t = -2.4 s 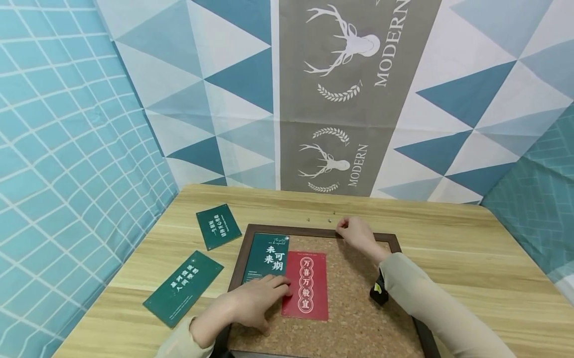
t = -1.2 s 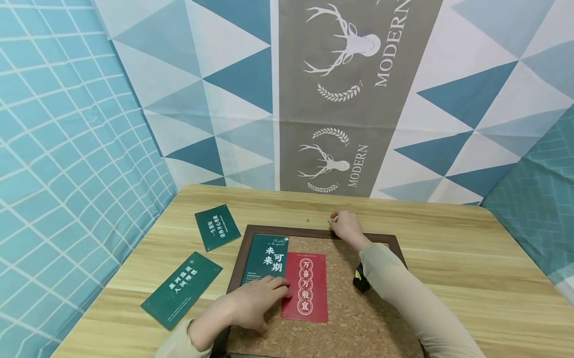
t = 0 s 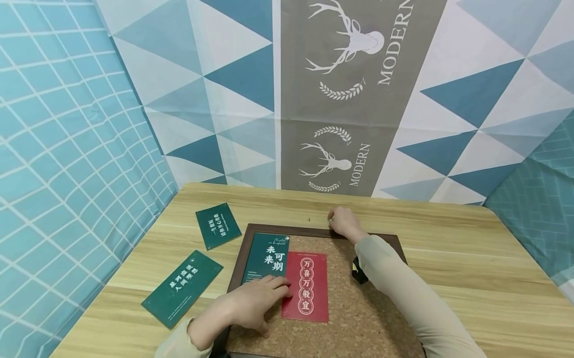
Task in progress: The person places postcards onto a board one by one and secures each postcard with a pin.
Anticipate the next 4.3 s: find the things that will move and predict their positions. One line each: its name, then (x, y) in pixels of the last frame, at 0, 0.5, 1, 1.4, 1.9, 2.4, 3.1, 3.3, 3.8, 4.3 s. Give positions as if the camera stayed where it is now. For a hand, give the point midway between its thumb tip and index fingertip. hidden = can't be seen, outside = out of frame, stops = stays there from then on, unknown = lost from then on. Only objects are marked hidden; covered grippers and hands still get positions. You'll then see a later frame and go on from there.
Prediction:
small metal pin: (329, 220) hidden hidden hidden hidden hidden hidden hidden hidden (326, 237)
right hand: (325, 221) (326, 225) (326, 225) (327, 225) (327, 228) (327, 228) (327, 230) (326, 231) (326, 234) (324, 240)

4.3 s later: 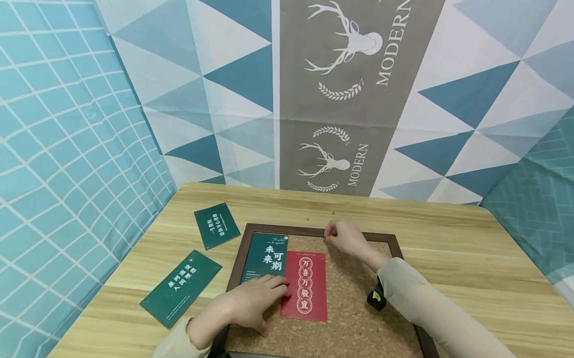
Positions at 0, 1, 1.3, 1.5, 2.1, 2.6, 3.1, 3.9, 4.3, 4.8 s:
small metal pin: (325, 237) (322, 247) (321, 251) (321, 252) (320, 255) stops
right hand: (323, 239) (319, 249) (319, 252) (318, 254) (316, 257) (315, 259) (315, 259) (315, 259) (316, 258) (322, 255)

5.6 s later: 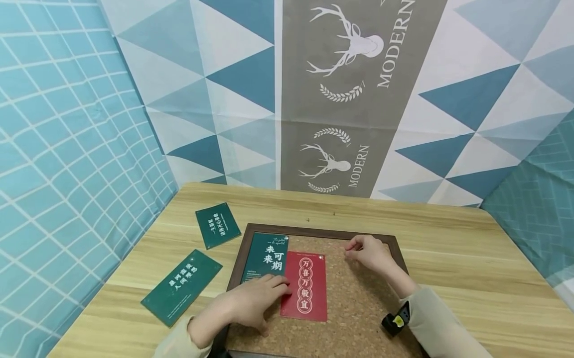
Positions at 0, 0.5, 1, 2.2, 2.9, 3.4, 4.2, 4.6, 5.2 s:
left hand: (278, 319) (277, 314) (276, 307) (255, 257) (229, 235) (216, 229) (218, 242) (213, 241) (211, 241)
right hand: (343, 254) (360, 255) (378, 259) (398, 268) stops

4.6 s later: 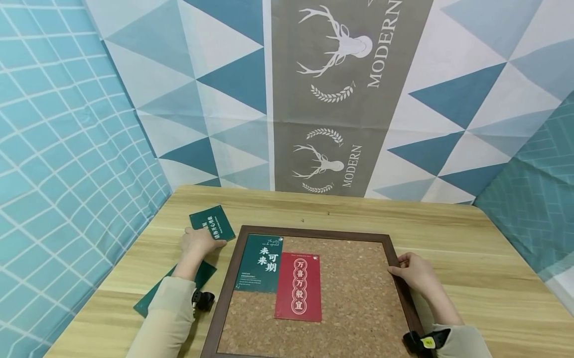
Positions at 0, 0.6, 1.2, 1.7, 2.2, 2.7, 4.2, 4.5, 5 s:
green postcard with two horizontal lines of white text (一生很短): (213, 228) (213, 226) (215, 224) (217, 221) (219, 217) (220, 213) (284, 221) (297, 227) (318, 236)
left hand: (206, 244) (205, 244) (202, 239) (200, 232) (199, 220) (201, 211) (257, 218) (270, 222) (286, 228)

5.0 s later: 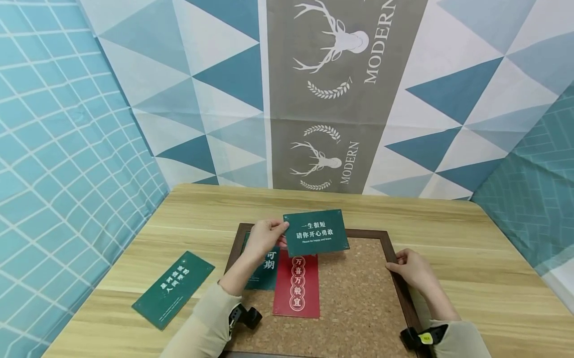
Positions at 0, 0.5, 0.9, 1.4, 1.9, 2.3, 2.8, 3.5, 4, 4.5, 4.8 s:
green postcard with two horizontal lines of white text (一生很短): (316, 233) (328, 246) (336, 249) (340, 250) (344, 253) stops
left hand: (284, 226) (297, 235) (306, 238) (311, 239) (316, 240) (317, 239) (319, 241) (318, 247) (324, 275) stops

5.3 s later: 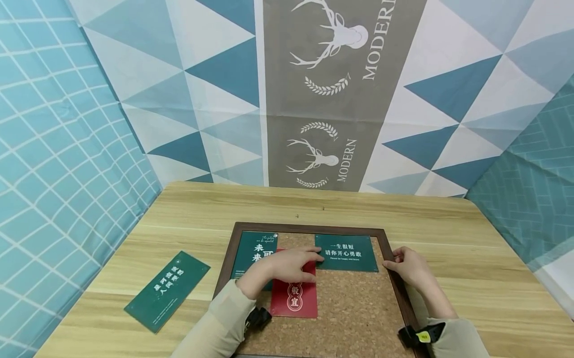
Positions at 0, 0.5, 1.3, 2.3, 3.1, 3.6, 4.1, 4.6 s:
left hand: (317, 273) (314, 271) (296, 241) (292, 213) (292, 218) (289, 218) (287, 215) (284, 216)
right hand: (387, 262) (384, 252) (353, 236) (364, 248) stops

